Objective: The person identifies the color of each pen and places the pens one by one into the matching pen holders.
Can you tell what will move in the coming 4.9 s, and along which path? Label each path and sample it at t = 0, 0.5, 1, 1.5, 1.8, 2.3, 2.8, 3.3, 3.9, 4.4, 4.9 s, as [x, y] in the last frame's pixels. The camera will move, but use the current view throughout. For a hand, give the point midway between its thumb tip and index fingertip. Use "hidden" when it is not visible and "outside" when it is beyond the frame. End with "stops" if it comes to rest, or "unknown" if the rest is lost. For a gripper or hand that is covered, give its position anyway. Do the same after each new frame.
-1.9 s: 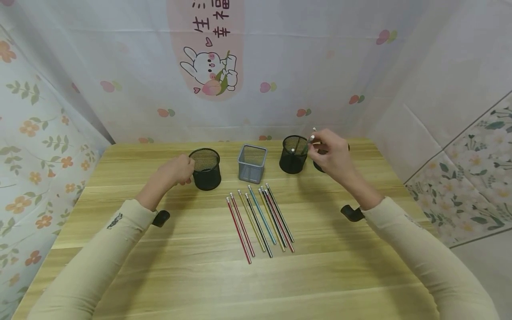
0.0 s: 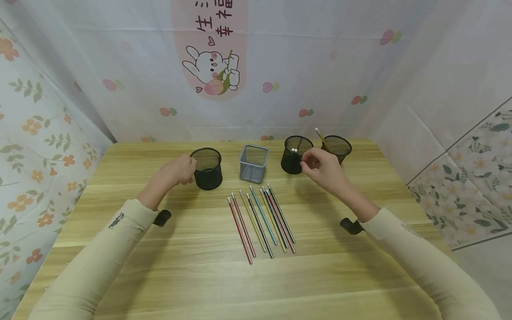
black pencil: [281, 214] [281, 214] [281, 214] [281, 214] [281, 214] [282, 214] [282, 213] [282, 213] [283, 213] [288, 215] [293, 210]
right hand: [306, 163] [299, 173] [293, 180] [285, 194] [281, 201] [280, 205] [281, 206] [282, 207] [282, 208] [284, 209] [291, 202]

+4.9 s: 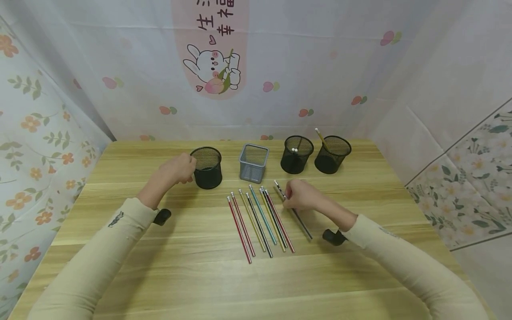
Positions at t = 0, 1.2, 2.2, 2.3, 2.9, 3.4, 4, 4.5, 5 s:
black pencil: [293, 210] [293, 198] [283, 180] [283, 177] [283, 158] [278, 147] [266, 147] [265, 152] [261, 160]
right hand: [291, 202] [291, 192] [286, 177] [286, 175] [287, 158] [284, 149] [273, 148] [268, 152] [269, 161]

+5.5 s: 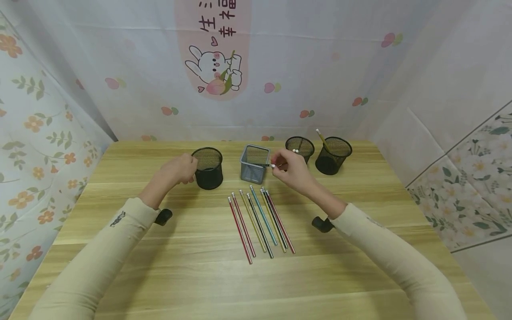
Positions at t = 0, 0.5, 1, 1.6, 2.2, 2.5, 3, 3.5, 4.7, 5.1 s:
red pencil: [280, 221] [280, 221] [280, 221] [280, 221] [282, 222] [283, 221] [284, 221] [286, 222] [291, 210] [282, 198]
right hand: [276, 165] [281, 173] [280, 188] [279, 204] [277, 206] [278, 207] [278, 208] [279, 209] [284, 197] [278, 190]

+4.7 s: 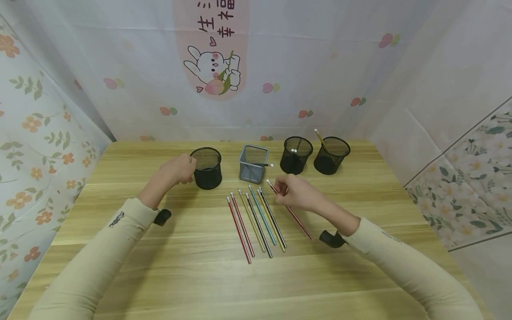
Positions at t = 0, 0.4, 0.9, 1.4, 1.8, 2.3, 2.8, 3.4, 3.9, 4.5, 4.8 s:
red pencil: [290, 210] [281, 198] [272, 189] [260, 187] [251, 181] [236, 167] [224, 154] [210, 160] [208, 165] stops
right hand: [282, 196] [277, 189] [271, 185] [263, 184] [256, 179] [242, 164] [231, 149] [212, 154] [209, 163] [215, 169] [220, 169]

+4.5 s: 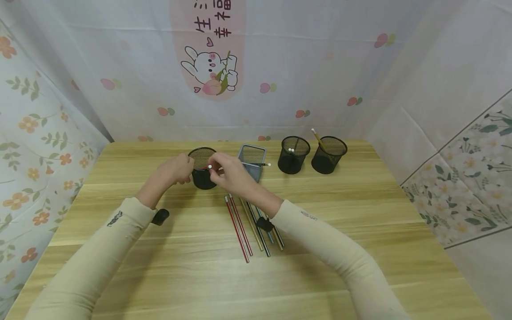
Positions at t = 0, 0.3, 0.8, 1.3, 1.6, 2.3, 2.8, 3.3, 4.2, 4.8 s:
black pencil: [274, 224] [274, 224] [274, 224] [274, 224] [274, 224] [274, 224] [274, 224] [274, 224] [273, 216] [279, 215]
right hand: [212, 169] [217, 168] [229, 175] [244, 183] [253, 185] [266, 187] [273, 196] [270, 205] [274, 207] [276, 209]

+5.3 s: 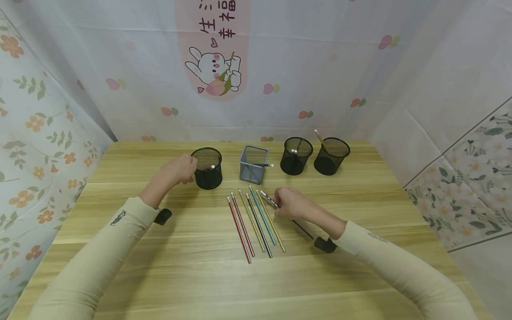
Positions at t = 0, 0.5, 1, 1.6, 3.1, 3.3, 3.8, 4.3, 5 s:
black pencil: [287, 215] [288, 213] [284, 207] [274, 197] [275, 159] [275, 153] [272, 152] [267, 154] [261, 159]
right hand: [282, 209] [282, 208] [281, 203] [274, 198] [278, 159] [278, 153] [276, 152] [272, 154] [267, 157]

